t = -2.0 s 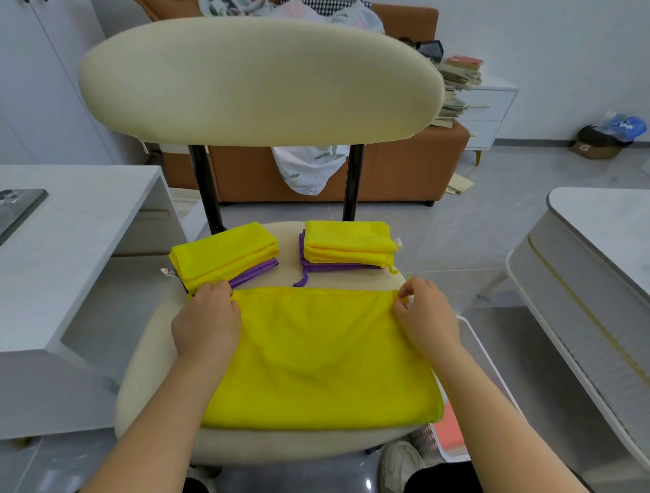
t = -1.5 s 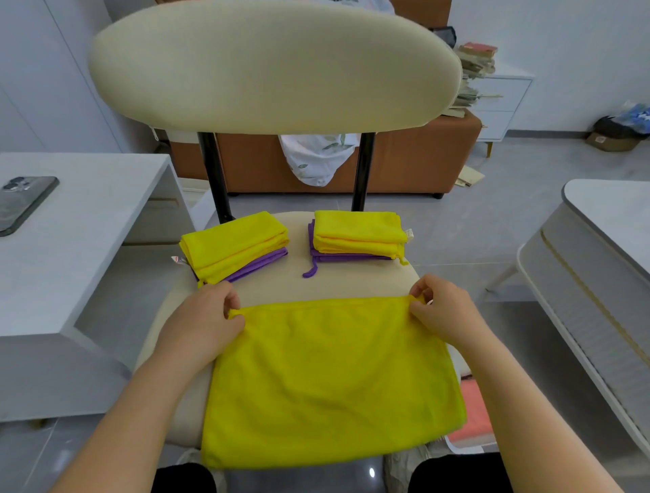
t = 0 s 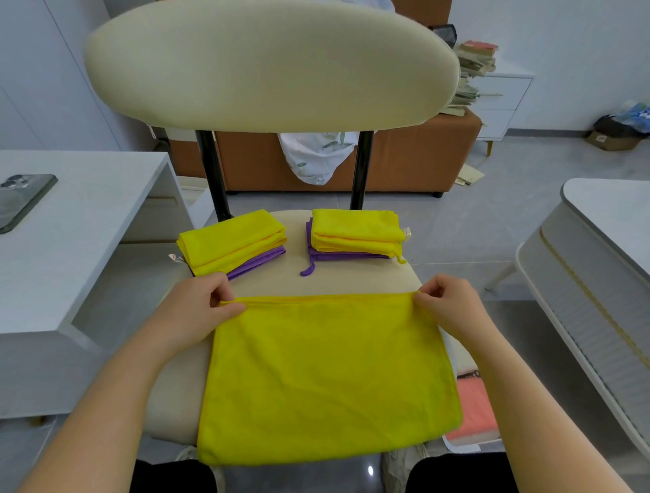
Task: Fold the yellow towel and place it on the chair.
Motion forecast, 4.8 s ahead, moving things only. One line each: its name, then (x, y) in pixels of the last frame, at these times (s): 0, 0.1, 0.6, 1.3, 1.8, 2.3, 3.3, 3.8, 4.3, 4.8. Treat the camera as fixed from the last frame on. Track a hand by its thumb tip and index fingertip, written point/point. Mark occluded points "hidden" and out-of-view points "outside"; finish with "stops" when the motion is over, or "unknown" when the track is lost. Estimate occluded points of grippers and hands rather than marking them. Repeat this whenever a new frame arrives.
yellow towel: (329, 374) (329, 375) (329, 372) (332, 331) (333, 332) (327, 333) (325, 331) (336, 334) (333, 350) (383, 331)
left hand: (243, 305)/(232, 306) (244, 306)/(229, 308) (242, 299)/(242, 304) (234, 270)/(219, 254) (320, 318)/(304, 276) (278, 299)/(256, 272) (244, 321)/(239, 328) (251, 315)/(245, 323) (287, 283)/(299, 263) (357, 326)/(362, 305)
right hand: (417, 296)/(416, 298) (418, 295)/(418, 298) (416, 287)/(415, 281) (422, 263)/(427, 240) (342, 302)/(348, 272) (360, 284)/(380, 252) (305, 299)/(311, 266) (285, 314)/(290, 280) (337, 263)/(310, 269) (405, 301)/(392, 296)

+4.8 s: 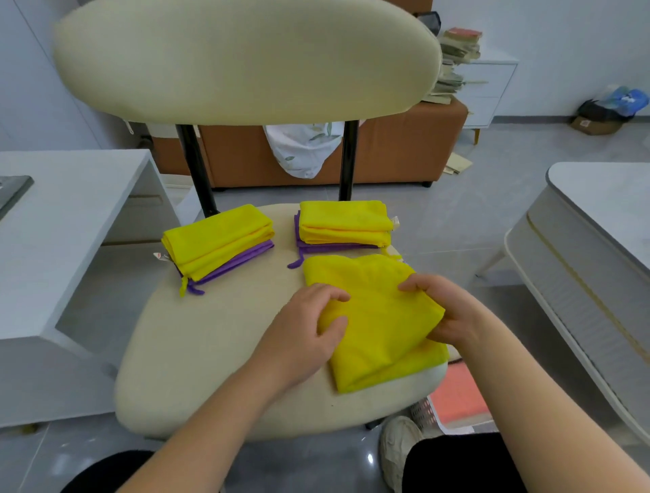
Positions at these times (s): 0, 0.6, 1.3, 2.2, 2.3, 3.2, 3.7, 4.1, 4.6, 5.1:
yellow towel: (374, 320) (378, 320) (362, 323) (324, 326) (325, 326) (315, 327) (318, 319) (310, 313) (303, 307) (332, 313)
left hand: (348, 316)/(353, 295) (365, 369)/(364, 305) (346, 327)/(329, 304) (258, 299)/(255, 279) (258, 301)/(257, 283) (314, 330)/(305, 276) (328, 331)/(312, 326) (341, 387)/(340, 341) (350, 356)/(339, 349) (341, 374)/(331, 313)
right hand: (395, 290)/(382, 286) (411, 294)/(397, 259) (388, 281)/(365, 260) (385, 273)/(385, 267) (384, 273)/(388, 276) (333, 321)/(329, 277) (346, 303)/(338, 280) (363, 312)/(340, 300) (355, 314)/(342, 288) (376, 306)/(377, 294)

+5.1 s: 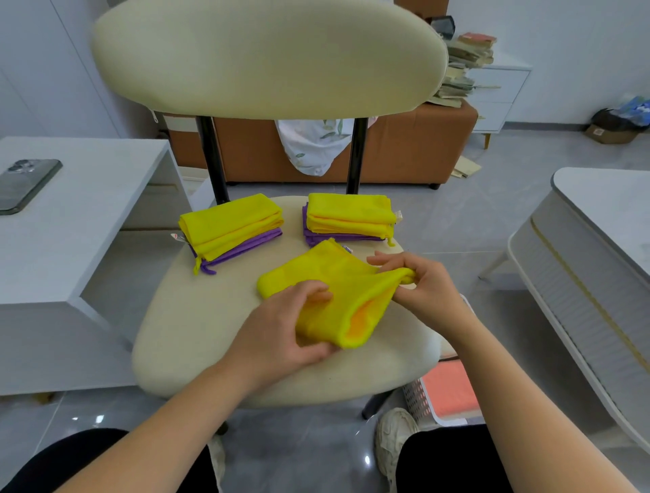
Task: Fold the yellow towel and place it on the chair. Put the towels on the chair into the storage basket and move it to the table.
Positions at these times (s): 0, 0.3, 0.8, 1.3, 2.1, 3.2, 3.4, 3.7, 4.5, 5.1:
yellow towel: (333, 292) (337, 295) (334, 292) (321, 293) (315, 297) (328, 297) (339, 275) (392, 266) (393, 262) (518, 278)
yellow towel: (351, 215) (351, 215) (351, 215) (351, 215) (351, 215) (351, 215) (351, 215) (351, 215) (348, 211) (422, 220)
purple towel: (333, 238) (333, 238) (333, 238) (333, 238) (333, 238) (333, 238) (333, 238) (333, 238) (334, 239) (403, 172)
left hand: (338, 345)/(332, 291) (353, 375)/(355, 309) (320, 336)/(341, 309) (286, 282)/(282, 293) (272, 273)/(261, 272) (323, 254)/(307, 248) (320, 249)/(318, 244) (327, 227)/(330, 239) (337, 215)/(309, 221) (430, 178)/(420, 175)
right hand: (375, 289)/(376, 277) (384, 297)/(379, 283) (389, 301)/(384, 295) (357, 261)/(359, 271) (351, 262)/(360, 270) (315, 268)/(318, 260) (344, 234)/(342, 236) (413, 226)/(410, 237) (397, 236)/(405, 231) (537, 267)/(530, 262)

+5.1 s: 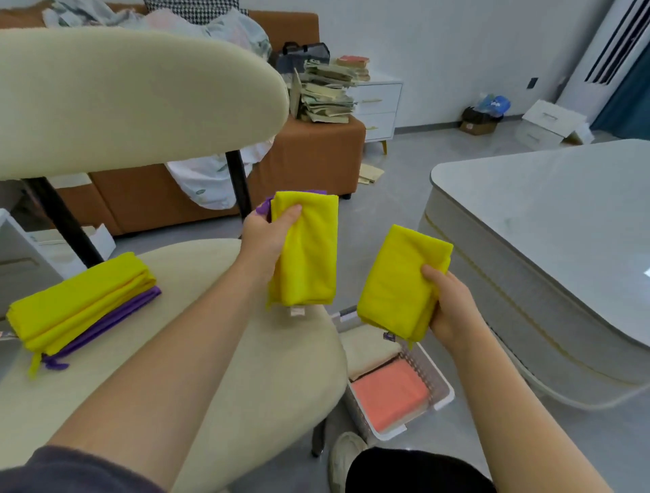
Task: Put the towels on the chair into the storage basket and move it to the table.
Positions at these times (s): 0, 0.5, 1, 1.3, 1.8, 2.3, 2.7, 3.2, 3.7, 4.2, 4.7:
yellow towel: (404, 283) (394, 354) (373, 342) (372, 341) (372, 338) stops
yellow towel: (306, 247) (368, 283) (364, 292) (385, 298) (390, 326) (396, 358) (389, 356) (398, 362) (399, 355) (382, 365) (382, 365)
purple towel: (266, 206) (359, 234) (364, 247) (397, 327) (408, 344) (404, 400) (398, 396) (404, 402) (407, 393) (392, 389) (407, 374)
left hand: (299, 205)/(291, 203) (373, 255)/(379, 258) (376, 267)/(378, 270) (395, 270)/(401, 275) (400, 319)/(385, 307) (393, 348)/(390, 348) (385, 340)/(378, 334) (394, 366)/(389, 360) (416, 339)/(401, 332) (392, 356)/(396, 357) (388, 322)/(387, 324)
right hand: (418, 268)/(414, 263) (406, 351)/(396, 354) (387, 337)/(384, 337) (415, 295)/(396, 291) (415, 329)/(411, 324) (417, 390)/(416, 389) (408, 381)/(415, 381) (416, 401)/(416, 385) (417, 398)/(419, 385) (401, 388)/(411, 384) (417, 368)/(419, 360)

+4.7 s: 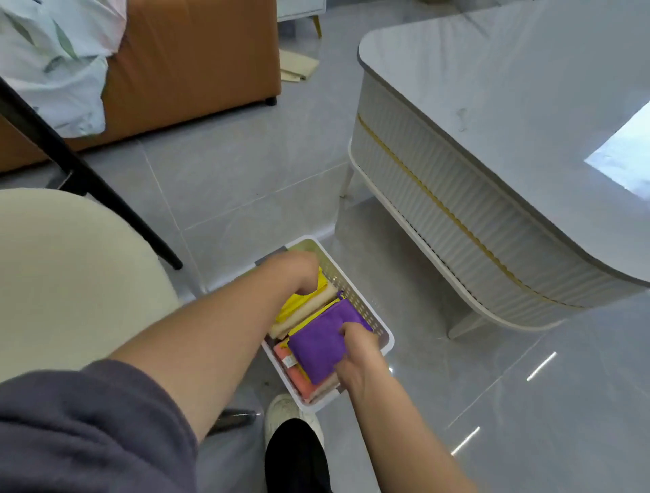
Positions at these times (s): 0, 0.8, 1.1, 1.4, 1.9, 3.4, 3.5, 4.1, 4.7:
purple towel: (327, 341) (282, 371) stops
yellow towel: hidden outside outside outside (211, 251) (327, 343) (389, 137) stops
purple towel: hidden outside outside outside (212, 229) (300, 280) (292, 275) stops
white plastic storage basket: (316, 323) (316, 323) (316, 323) (316, 323) (316, 323) (316, 323) (316, 323) (311, 290) outside
left hand: (301, 275)/(302, 276) outside outside outside (147, 200)/(175, 212) (294, 272)/(295, 261) (287, 269)/(284, 248) (267, 233)/(253, 238) outside
right hand: (337, 333)/(340, 323) outside outside outside (213, 234)/(194, 241) (345, 347)/(349, 387) (345, 348)/(358, 395) (347, 306)/(362, 318) outside

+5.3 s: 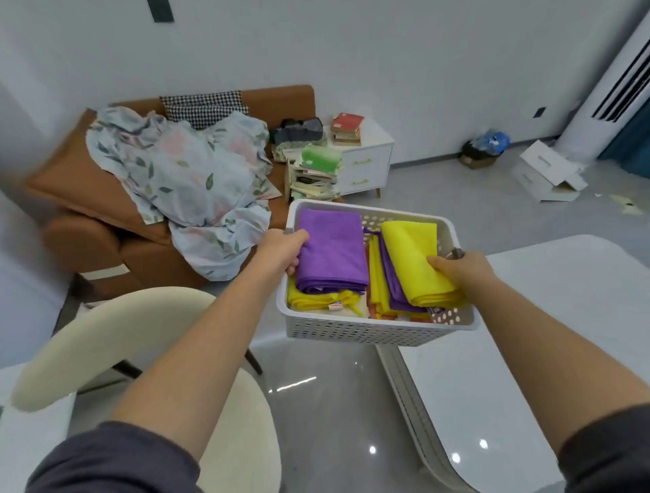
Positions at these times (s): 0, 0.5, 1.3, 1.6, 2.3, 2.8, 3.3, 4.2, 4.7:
white plastic storage basket: (374, 274) (512, 298) outside outside outside outside outside outside outside
left hand: (306, 240)/(299, 244) (411, 286)/(414, 293) (558, 280)/(568, 285) (587, 281)/(598, 285) (633, 284)/(642, 288) (648, 289)/(629, 292) (649, 294)/(646, 303) outside outside
right hand: (426, 253)/(446, 257) (526, 259)/(539, 259) (649, 249)/(644, 245) outside outside outside outside outside outside

